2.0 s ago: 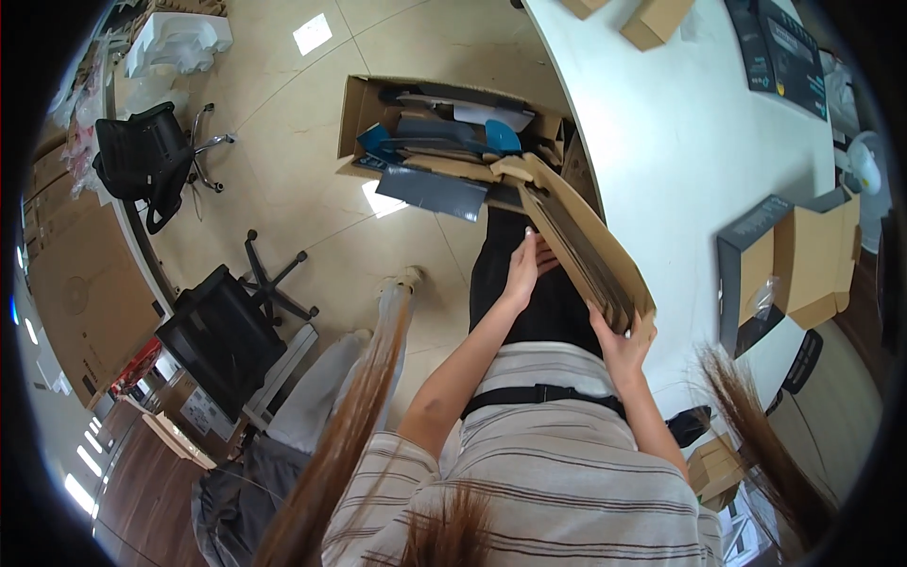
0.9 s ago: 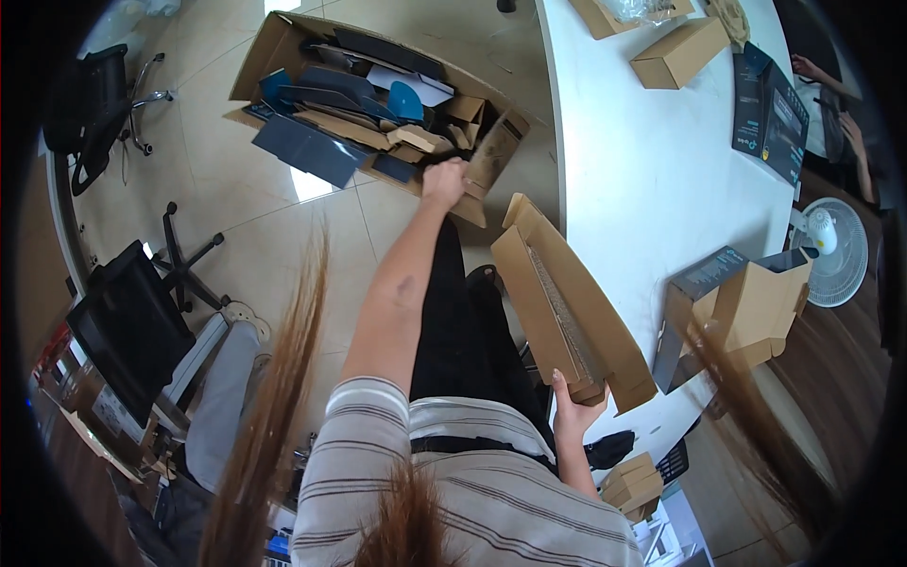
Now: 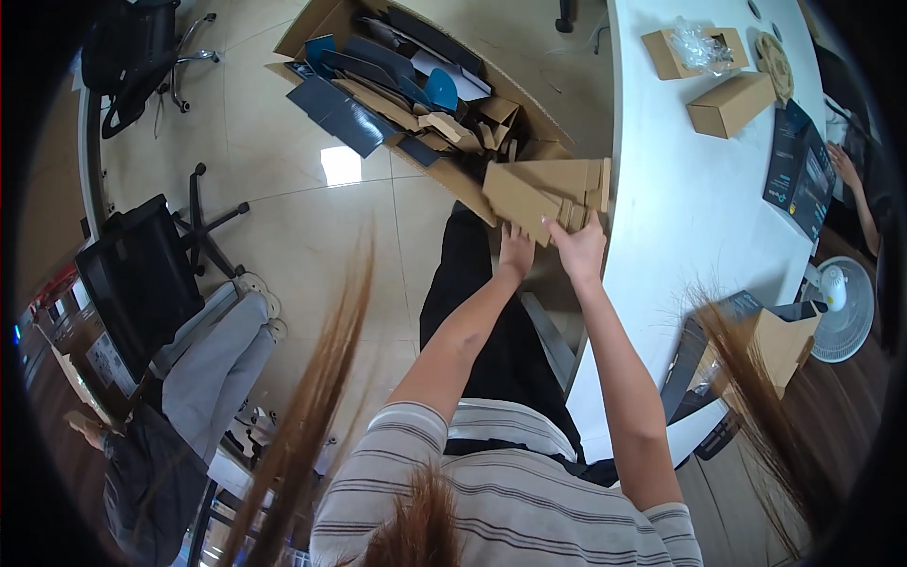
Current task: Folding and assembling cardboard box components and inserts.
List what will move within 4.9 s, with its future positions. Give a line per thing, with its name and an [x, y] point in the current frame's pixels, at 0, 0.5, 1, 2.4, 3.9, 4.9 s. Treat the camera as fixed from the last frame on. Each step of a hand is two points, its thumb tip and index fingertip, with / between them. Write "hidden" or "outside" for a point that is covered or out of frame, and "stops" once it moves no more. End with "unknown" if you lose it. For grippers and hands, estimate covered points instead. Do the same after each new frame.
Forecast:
bundle of flattened brown cardboard: [546, 196] [531, 159] [521, 147] [522, 136] [503, 112] hidden
large open carton of cardboard scraps: [418, 108] [413, 96] [428, 96] [417, 88] [429, 86] [429, 86]
long narrow cardboard insert box: [731, 105] [731, 105] [731, 105] [731, 105] [731, 105] [731, 86]
left hand: [524, 245]/[528, 221] [524, 257]/[527, 220] [535, 252]/[534, 227] [472, 181]/[463, 184] [449, 178]/[444, 177] [686, 118]/[702, 81]
right hand: [546, 220]/[575, 212] [521, 165]/[554, 169] [504, 154]/[530, 154] [512, 157]/[547, 140] [509, 260]/[515, 249] [599, 414]/[607, 405]

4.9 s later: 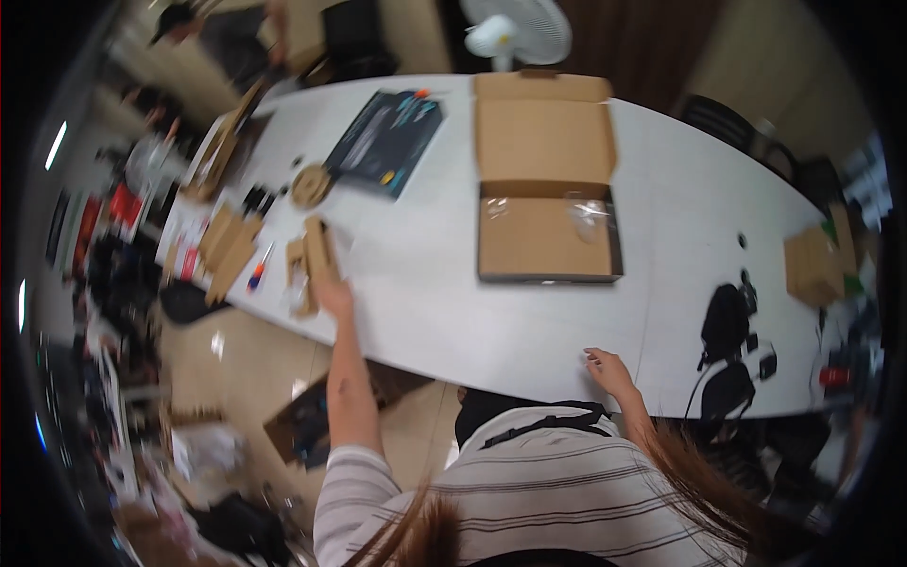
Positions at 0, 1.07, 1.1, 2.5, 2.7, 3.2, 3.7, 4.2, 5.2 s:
long narrow cardboard insert box: [320, 258] [556, 316] [556, 319] [521, 363] [520, 368] [506, 358] [501, 351] [495, 351] [485, 341]
left hand: [355, 277]/[329, 268] [554, 361]/[535, 329] [555, 363]/[534, 331] [474, 365]/[513, 343] [486, 352]/[516, 335] [480, 339]/[505, 325] [492, 342]/[508, 321] [492, 334]/[499, 320] [509, 368]/[504, 309]
right hand: [592, 364]/[592, 350] [578, 338]/[579, 305] [578, 343]/[579, 310] [569, 393]/[582, 365] [574, 392]/[576, 373] [566, 380]/[581, 374] [561, 378]/[588, 319] [569, 360]/[575, 322] [597, 346]/[571, 318]

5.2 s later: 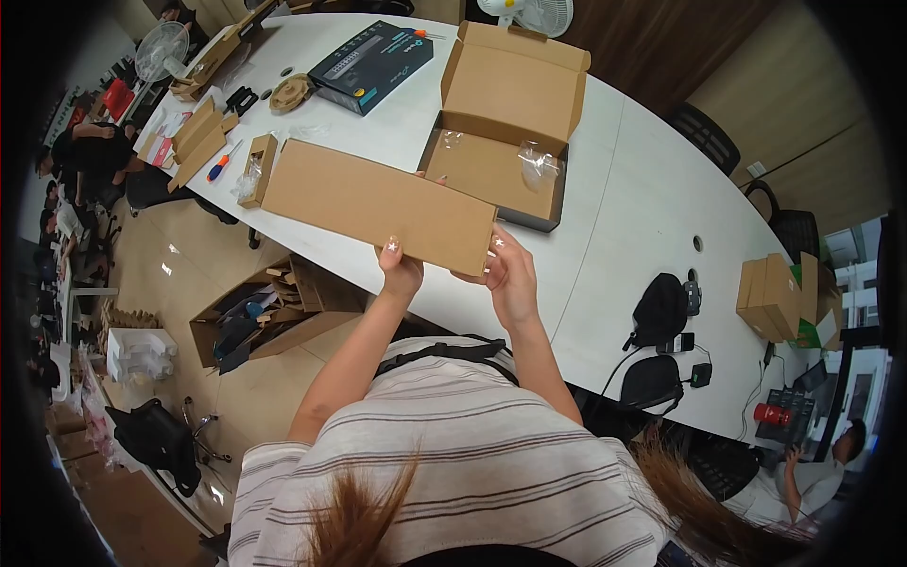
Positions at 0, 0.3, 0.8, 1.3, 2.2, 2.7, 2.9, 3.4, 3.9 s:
long narrow cardboard insert box: [380, 207] [380, 208] [382, 201] [395, 207] [485, 265] [482, 264] [482, 266] [491, 270] [498, 276]
left hand: [396, 235]/[406, 184] [398, 243]/[406, 210] [364, 231]/[387, 204] [412, 230]/[408, 214] [478, 298]/[469, 239] [497, 287]/[470, 246] [497, 290]/[472, 249] [505, 289]/[483, 250] [513, 295]/[496, 251]
right hand: [494, 239]/[474, 213] [488, 244]/[475, 217] [477, 268]/[476, 226] [506, 249]/[512, 218] [476, 282]/[495, 244] [482, 275]/[497, 241] [483, 279]/[498, 243] [499, 281]/[510, 243] [509, 290]/[524, 242]

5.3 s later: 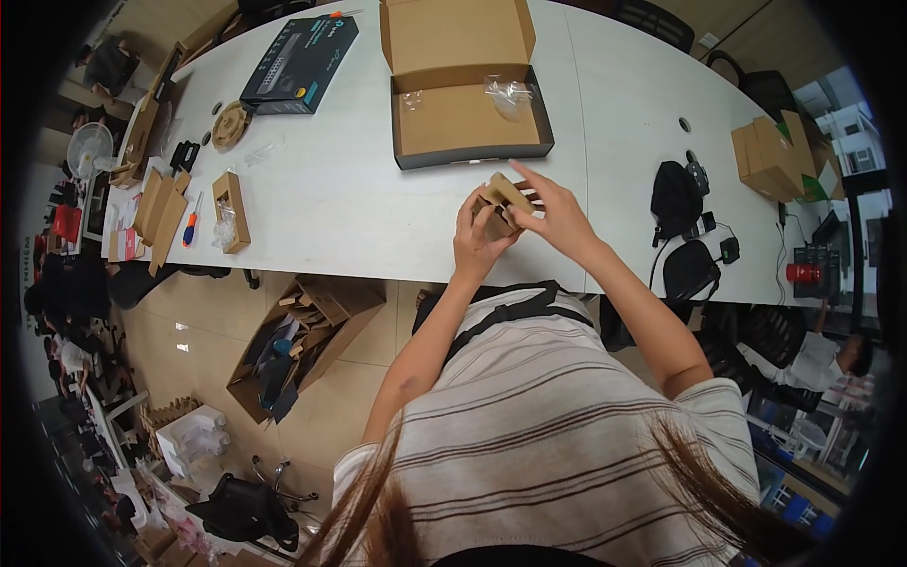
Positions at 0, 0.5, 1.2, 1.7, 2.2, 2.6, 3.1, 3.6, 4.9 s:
long narrow cardboard insert box: [502, 204] [500, 210] [502, 204] [440, 202] [454, 214] [470, 223] [462, 222] [458, 219] [453, 215]
left hand: [518, 229]/[492, 201] [510, 234]/[482, 197] [506, 237]/[471, 193] [415, 199]/[371, 201] [402, 213]/[429, 213] [438, 230]/[430, 215] [457, 240]/[429, 214] [421, 220]/[428, 210] [472, 232]/[432, 218]
right hand: [514, 211]/[515, 160] [525, 190]/[516, 173] [521, 239]/[526, 233] [518, 217]/[512, 185] [497, 236]/[500, 191] [487, 215]/[482, 208] [456, 199]/[457, 195] [488, 238]/[472, 234] [481, 251]/[454, 232]

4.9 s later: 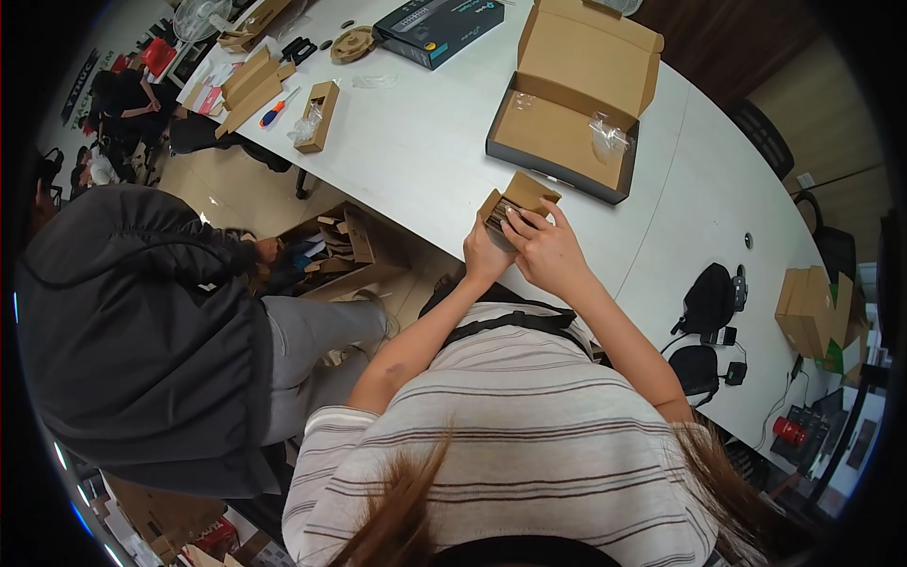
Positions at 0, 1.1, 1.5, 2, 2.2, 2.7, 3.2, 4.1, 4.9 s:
long narrow cardboard insert box: [513, 210] [471, 204] [478, 187] [486, 175] [491, 171] [495, 179] [484, 179] [470, 165] [481, 143]
left hand: [522, 234]/[494, 204] [423, 195]/[441, 196] [422, 178]/[461, 176] [429, 169]/[471, 168] [433, 165]/[476, 170] [437, 169]/[481, 179] [419, 165]/[460, 173] [447, 140]/[439, 146] [463, 122]/[431, 127]
right hand: [522, 251]/[508, 223] [567, 224]/[562, 210] [537, 222]/[536, 194] [536, 206]/[536, 181] [542, 204]/[551, 174] [546, 210]/[555, 172] [548, 218]/[551, 196] [510, 239]/[518, 229] [532, 221]/[537, 213]

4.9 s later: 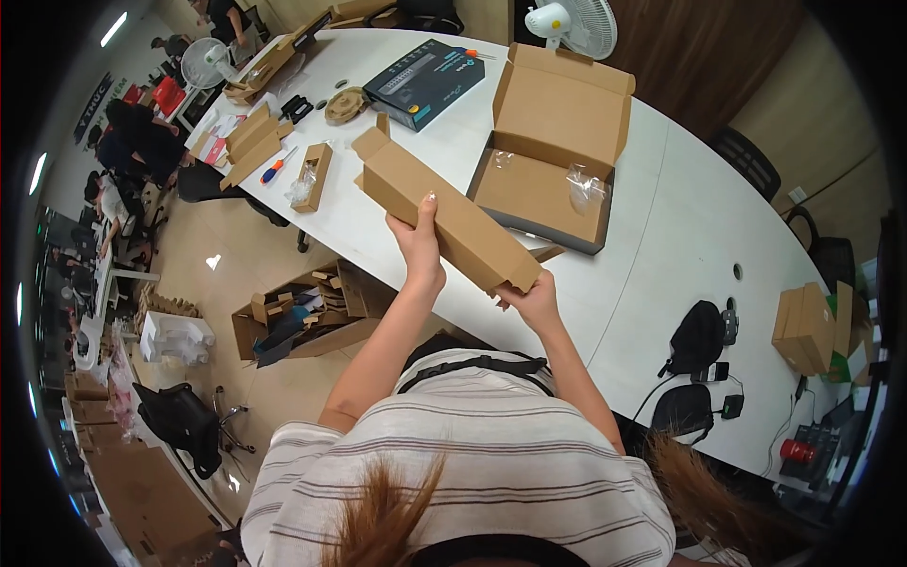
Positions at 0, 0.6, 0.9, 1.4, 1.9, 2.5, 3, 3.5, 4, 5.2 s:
long narrow cardboard insert box: [445, 213] [456, 231] [457, 226] [467, 259] [454, 276] [454, 263] [469, 245] [466, 248] [478, 263] [470, 254]
left hand: [426, 194]/[403, 197] [423, 198]/[437, 204] [425, 194]/[446, 202] [437, 251]/[475, 248] [448, 268]/[460, 258] [439, 244]/[473, 242] [434, 226]/[479, 229] [428, 238]/[466, 231] [442, 207]/[492, 211] [445, 241]/[466, 238]
right hand: [495, 283]/[500, 276] [475, 280]/[481, 272] [483, 287]/[487, 274] [472, 300]/[463, 276] [457, 322]/[443, 289] [481, 332]/[463, 306] [471, 271]/[472, 257] [473, 295]/[495, 287] [501, 278]/[485, 264] [504, 314]/[491, 294]

